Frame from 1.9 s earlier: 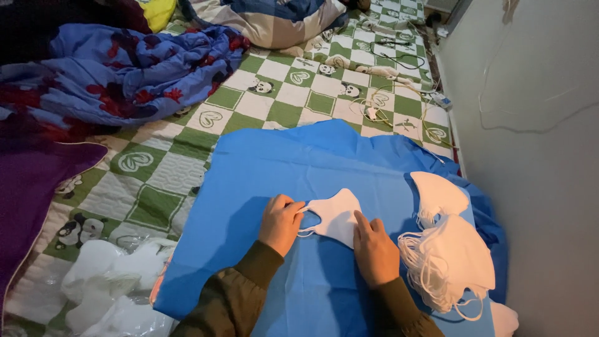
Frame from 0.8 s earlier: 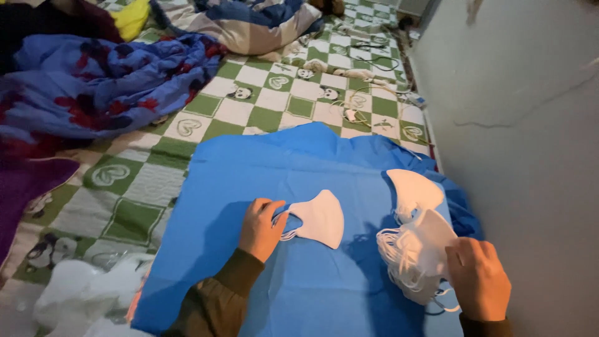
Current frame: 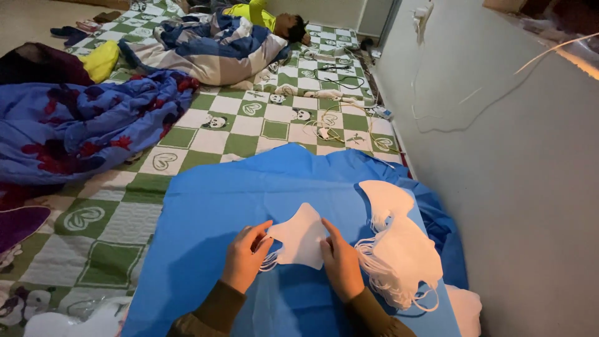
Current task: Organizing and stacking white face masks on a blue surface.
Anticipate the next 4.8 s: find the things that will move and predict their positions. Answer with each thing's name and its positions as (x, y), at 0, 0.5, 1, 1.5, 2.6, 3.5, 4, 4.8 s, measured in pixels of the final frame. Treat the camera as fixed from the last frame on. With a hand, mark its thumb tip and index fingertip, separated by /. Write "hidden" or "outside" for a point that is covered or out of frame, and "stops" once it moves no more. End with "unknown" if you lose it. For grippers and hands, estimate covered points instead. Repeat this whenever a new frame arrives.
white face mask: (410, 253) (410, 253) (410, 253) (410, 253) (399, 252) (297, 235) stops
left hand: (270, 240)/(271, 223) (263, 242)/(267, 233) (257, 242)/(263, 231) (266, 239)/(263, 228) (273, 239)/(272, 227) (266, 237)/(268, 224) (265, 237)/(268, 224) (256, 229)/(262, 221)
right hand: (324, 242)/(325, 219) (319, 240)/(318, 222) (318, 244)/(315, 228) (358, 266)/(361, 242) (430, 259)/(432, 260) (324, 252)/(321, 240) (323, 257)/(320, 245) (416, 249)/(429, 236)

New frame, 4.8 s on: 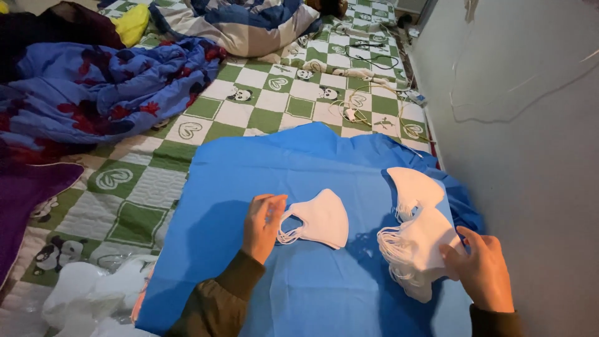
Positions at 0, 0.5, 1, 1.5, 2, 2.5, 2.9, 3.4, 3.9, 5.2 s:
white face mask: (432, 238) (431, 237) (430, 236) (426, 235) (424, 235) (424, 234) (423, 240) (379, 290) (334, 281) (324, 216)
left hand: (280, 204)/(285, 197) (269, 199)/(283, 196) (272, 201)/(284, 196) (273, 201)/(284, 196) (274, 201)/(285, 196) (275, 202)/(285, 197) (279, 204)/(287, 198) (295, 216)/(299, 205) (325, 273)/(336, 240) (296, 219)/(294, 211)
right hand: (445, 242)/(459, 230) (439, 248)/(457, 234) (439, 248)/(449, 228) (440, 242)/(445, 222) (442, 242)/(445, 229) (439, 243)/(445, 230) (447, 241)/(443, 240) (427, 298)/(416, 297) (362, 280)/(363, 255) (354, 224)/(360, 201)

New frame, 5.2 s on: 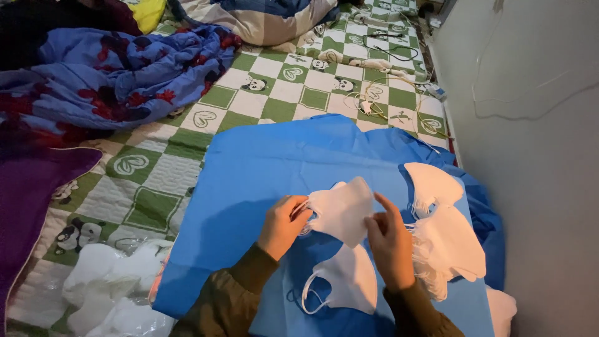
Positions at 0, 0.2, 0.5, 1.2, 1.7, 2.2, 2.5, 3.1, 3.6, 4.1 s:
white face mask: (343, 211) (335, 209) (331, 208) (331, 204) (331, 204) (331, 204) hidden hidden hidden hidden
white face mask: (350, 279) (350, 279) (350, 279) (350, 279) (347, 278) (354, 235) (333, 207) (330, 207) (335, 194) (335, 194)
left hand: (310, 213)/(308, 204) (303, 209)/(305, 199) (300, 211)/(302, 199) (310, 212)/(312, 200) (331, 235)/(334, 229) (320, 230)/(329, 214) (300, 206)/(304, 198) (297, 217)/(299, 203) (301, 205)/(296, 190) (303, 206)/(299, 191)
right hand: (369, 220)/(376, 197) (361, 209)/(364, 190) (353, 208)/(353, 199) (363, 275)/(380, 241) (368, 278)/(370, 269) (385, 247)/(394, 220) (361, 214)/(356, 200) (354, 217)/(349, 205) (424, 246)/(434, 224) (455, 252)/(474, 236)

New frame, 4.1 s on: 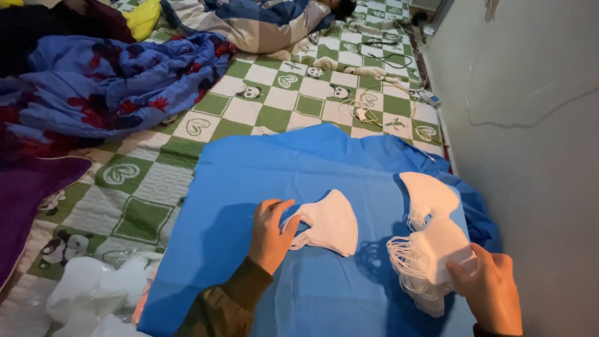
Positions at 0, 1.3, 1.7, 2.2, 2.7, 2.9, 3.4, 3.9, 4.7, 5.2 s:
white face mask: (444, 247) (442, 245) (412, 282) (325, 243) (328, 218) stops
white face mask: hidden hidden hidden (450, 251) (450, 251) (450, 251) (450, 251) (450, 251) (448, 253) (350, 274)
left hand: (297, 217)/(293, 201) (299, 219)/(297, 202) (308, 231)/(312, 207) (317, 238)/(319, 236) (294, 216)/(297, 201) (291, 220)/(295, 203) (296, 219)/(293, 201) (295, 215)/(295, 201) (297, 217)/(297, 204) (337, 276)/(342, 241)
right hand: (452, 263)/(471, 246) (458, 264)/(466, 258) (436, 281)/(423, 276) (369, 255)/(351, 247) (352, 233)/(350, 220) (349, 234)/(347, 223) (353, 257)/(357, 234) (465, 267)/(484, 250) (488, 280)/(480, 268) (368, 261)/(362, 251)

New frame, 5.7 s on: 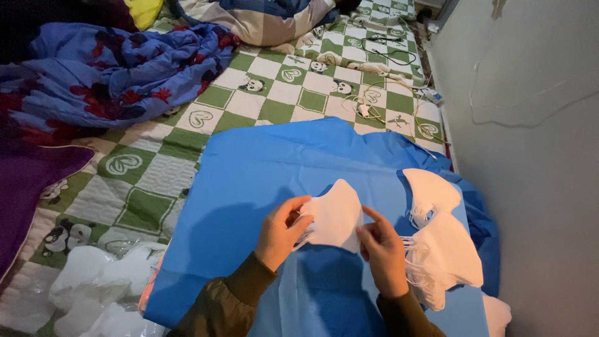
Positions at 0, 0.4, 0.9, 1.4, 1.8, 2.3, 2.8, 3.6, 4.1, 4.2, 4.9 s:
white face mask: (452, 248) (452, 248) (452, 248) (452, 248) (452, 248) (451, 248) (360, 288) (334, 208) (330, 210) (330, 209) (336, 213)
left hand: (310, 216)/(310, 201) (298, 212)/(301, 199) (299, 221)/(298, 202) (302, 211)/(298, 193) (303, 211)/(300, 194) (305, 212)/(304, 196) (333, 275)/(347, 230) (301, 208)/(303, 194) (296, 219)/(301, 204) (295, 222)/(300, 206) (303, 217)/(298, 199)
right hand: (361, 227)/(362, 208) (357, 218)/(355, 206) (352, 229)/(352, 211) (466, 280)/(461, 254) (464, 288)/(465, 254) (508, 286)/(496, 261) (377, 260)/(376, 231) (363, 215)/(362, 202) (358, 214)/(352, 206) (355, 214)/(352, 207) (421, 254)/(428, 233)

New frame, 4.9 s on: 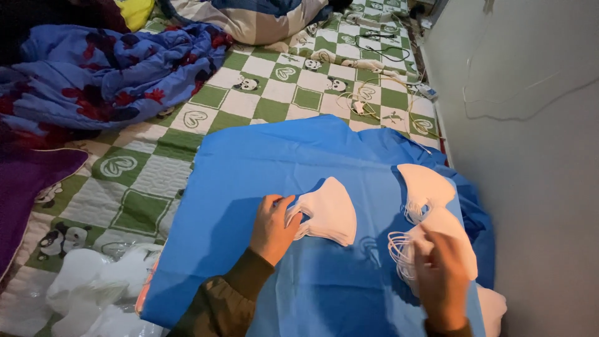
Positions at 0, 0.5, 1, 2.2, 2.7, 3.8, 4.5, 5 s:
white face mask: (449, 232) (440, 238) (442, 237) (426, 251) (349, 247) (325, 207) (329, 210) (329, 210)
left hand: (299, 215)/(293, 197) (298, 215)/(294, 198) (298, 215)/(296, 198) (307, 216)/(305, 198) (321, 248)/(333, 226) (294, 211)/(296, 198) stops
right hand: (415, 248)/(421, 227) (448, 249)/(463, 233) (445, 251)/(466, 231) (460, 257)/(456, 243) (385, 261)/(374, 241) (351, 204)/(350, 190) (359, 233)/(363, 210) (447, 278)/(451, 243)

